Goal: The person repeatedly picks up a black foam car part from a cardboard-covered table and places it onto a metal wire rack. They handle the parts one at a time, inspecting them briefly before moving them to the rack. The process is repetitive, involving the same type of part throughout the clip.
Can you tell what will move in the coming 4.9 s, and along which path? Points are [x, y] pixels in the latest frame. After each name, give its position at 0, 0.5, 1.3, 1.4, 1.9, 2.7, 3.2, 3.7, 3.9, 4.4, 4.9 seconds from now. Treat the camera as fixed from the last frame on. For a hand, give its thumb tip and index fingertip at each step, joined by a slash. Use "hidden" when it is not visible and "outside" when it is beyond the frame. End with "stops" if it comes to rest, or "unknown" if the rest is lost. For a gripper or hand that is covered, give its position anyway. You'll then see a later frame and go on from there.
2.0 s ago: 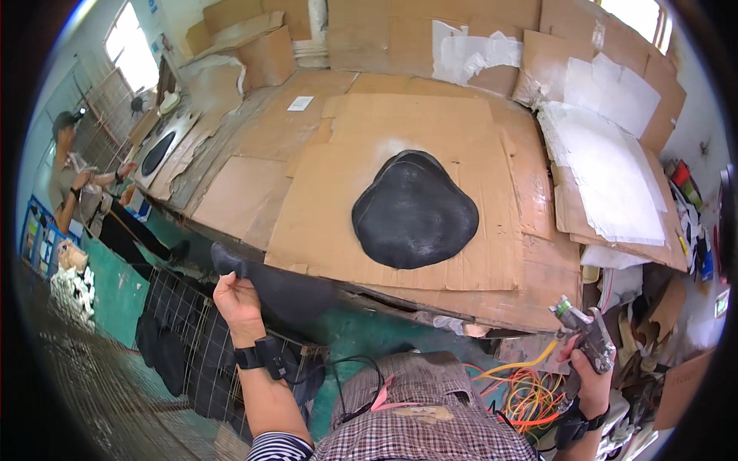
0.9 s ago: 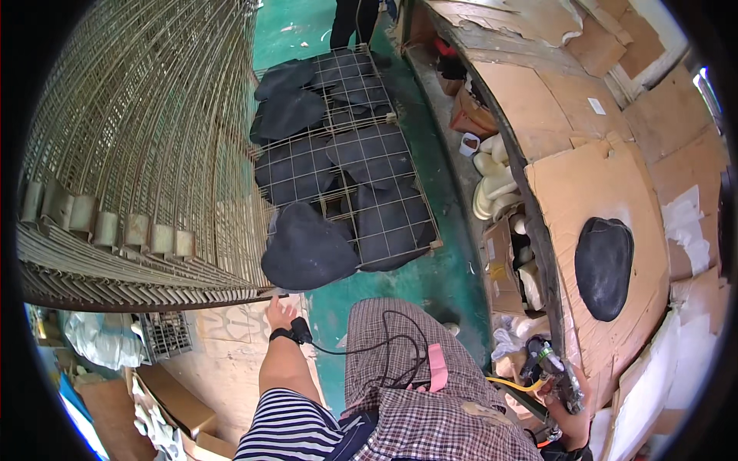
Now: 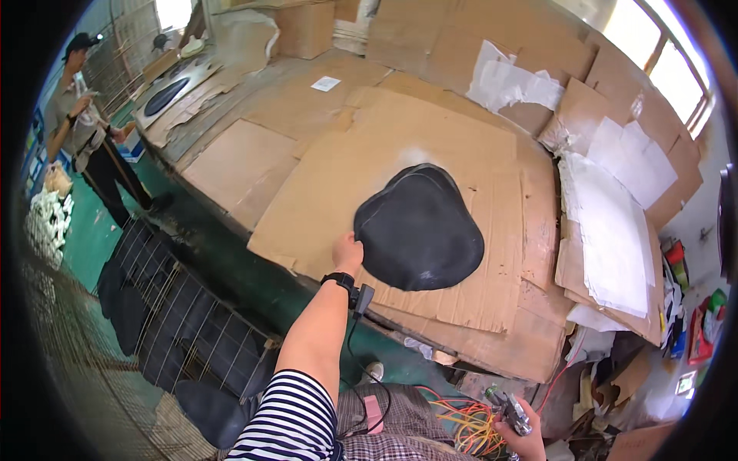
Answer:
metal spray gun: [511, 411] [499, 381] [417, 388] [411, 392] [389, 406] [538, 399] [547, 383] [549, 396] [546, 373] [552, 366] [546, 395]
black foam part: [419, 230] [391, 247] [221, 351] [211, 344] [221, 341] [221, 341] [221, 341] [221, 341] hidden hidden hidden
left hand: [359, 242]/[354, 235] [339, 266]/[339, 256] [206, 341]/[197, 322] [197, 340]/[187, 322] [238, 391]/[234, 401] [268, 319]/[266, 312] [309, 301]/[306, 293] [304, 264]/[304, 260] [314, 249]/[314, 244] [357, 236]/[358, 231] [362, 229]/[361, 225]
right hand: [497, 423]/[510, 396] [486, 397]/[493, 372] [412, 409]/[408, 379] [406, 413]/[404, 383] [388, 423]/[382, 396] [518, 410]/[526, 382] [528, 400]/[533, 367] [535, 408]/[545, 382] [529, 385]/[538, 356] [531, 377]/[545, 347] [524, 408]/[538, 377]

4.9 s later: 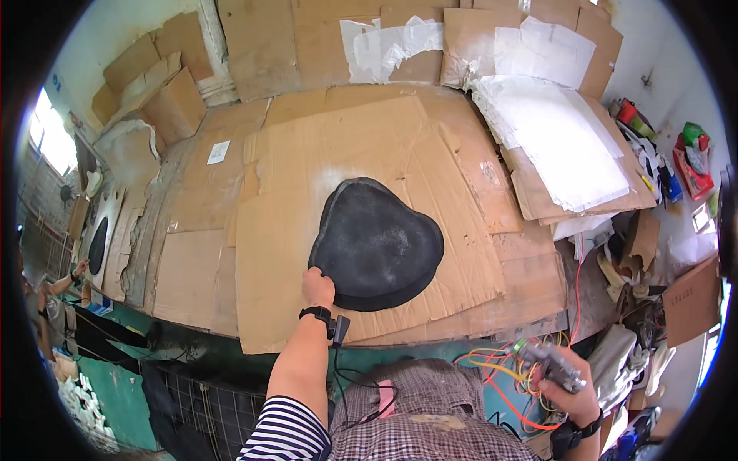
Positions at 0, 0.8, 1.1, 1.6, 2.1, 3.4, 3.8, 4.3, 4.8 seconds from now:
metal spray gun: [555, 365] [562, 372] [551, 374] [537, 376] [557, 383] [557, 364] [558, 364] [582, 335] [542, 357]
black foam part: [377, 243] [373, 241] [388, 219] [293, 201] [224, 288] [242, 315] [245, 320] [249, 338] [250, 375]
left hand: [322, 278]/[320, 274] [337, 276]/[330, 267] [343, 208]/[337, 198] [249, 160]/[251, 151] [168, 277]/[168, 259] [188, 320]/[183, 300] [193, 327]/[186, 309] [200, 352]/[194, 341] [223, 406]/[208, 400]
right hand: [539, 386]/[541, 352] [549, 394]/[554, 359] [535, 397]/[543, 362] [522, 396]/[525, 363] [547, 401]/[548, 368] [542, 382]/[545, 347] [546, 386]/[547, 350] [573, 353]/[572, 324] [532, 378]/[528, 352]

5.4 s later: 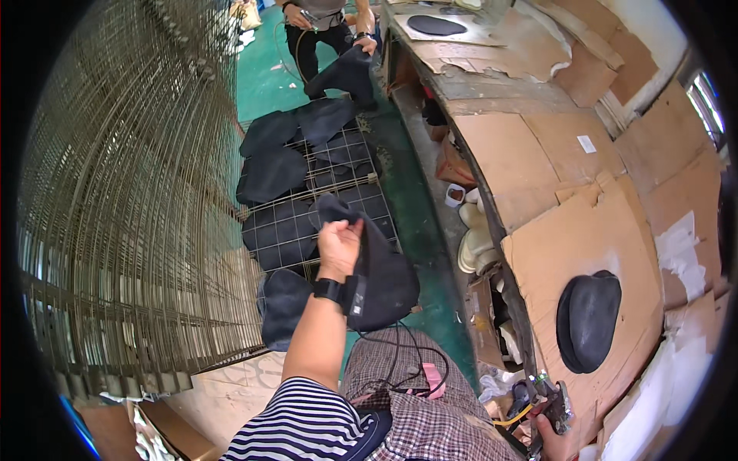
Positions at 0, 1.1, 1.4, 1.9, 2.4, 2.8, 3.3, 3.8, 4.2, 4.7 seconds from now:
metal spray gun: [551, 403] [559, 424] [560, 455] [572, 430] [580, 397] [570, 365] [543, 354] [505, 335] [489, 329] [491, 333]
black foam part: [367, 248] [293, 219] stops
black foam part: [592, 319] [592, 319] [588, 318] [595, 318] [584, 269] [497, 295] [397, 246] [360, 212] stops
left hand: [344, 221]/[338, 209] [528, 278]/[527, 275] [556, 296]/[555, 291] [585, 275]/[583, 273] [570, 239]/[576, 238] [461, 242]/[468, 236] [362, 196]/[364, 194] [341, 238]/[337, 235] [332, 244]/[320, 246] [245, 349]/[237, 351]
right hand: [539, 417]/[540, 409] [545, 434]/[559, 418] [552, 454]/[562, 445] [562, 435]/[572, 423] [571, 403]/[577, 392] [561, 372]/[564, 365] [537, 364]/[542, 348] [501, 346]/[501, 332] [485, 341]/[485, 324] [486, 346]/[485, 325]

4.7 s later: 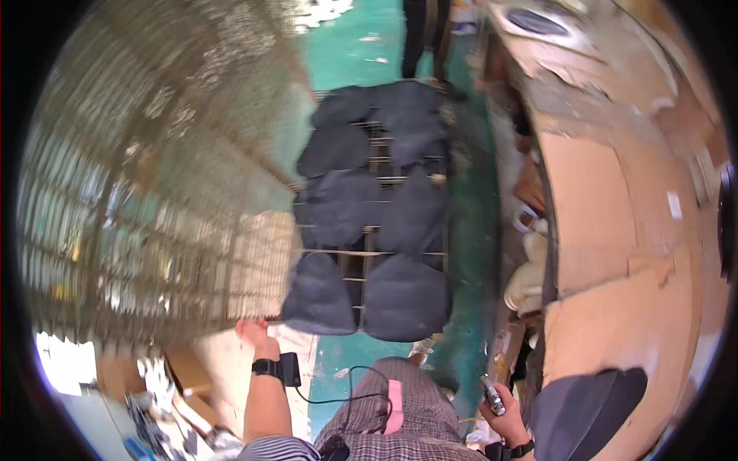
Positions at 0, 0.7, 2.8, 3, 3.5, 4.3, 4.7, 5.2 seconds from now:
metal spray gun: [492, 396] [504, 449] outside hidden hidden hidden hidden hidden
black foam part: [571, 413] [571, 413] [597, 415] [599, 422] stops
metal wire rack shelf: [271, 196] [208, 205] [465, 273] stops
left hand: [251, 319]/[244, 318] [216, 316]/[197, 314] [567, 420]/[588, 408] [582, 416]/[598, 399] [556, 327]/[561, 310] [555, 335]/[558, 329] [550, 337]/[552, 332] [570, 351]/[571, 348]
right hand: [480, 408]/[492, 386] [496, 456]/[509, 439] outside unknown

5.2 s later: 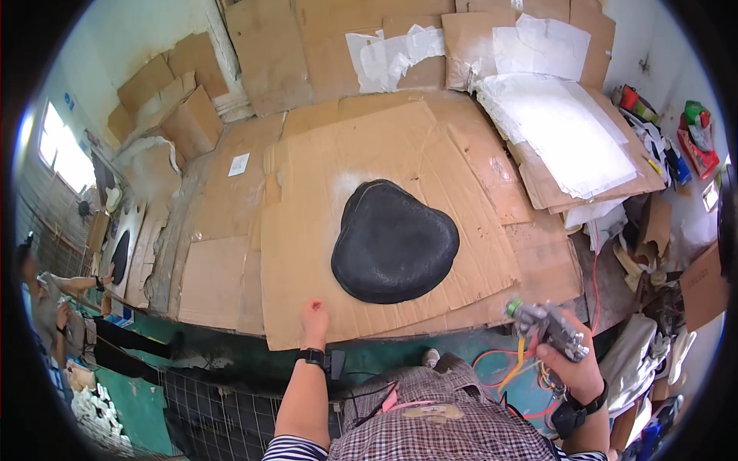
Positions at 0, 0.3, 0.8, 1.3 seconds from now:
metal spray gun: [553, 328] [556, 330] [577, 309] [578, 304]
left hand: [322, 304]/[321, 302] [340, 287]/[337, 282] [348, 280]/[341, 276] [349, 273]/[344, 269]
right hand: [539, 349]/[540, 314] [549, 351]/[544, 322] [568, 328]/[564, 300] [570, 323]/[566, 294]

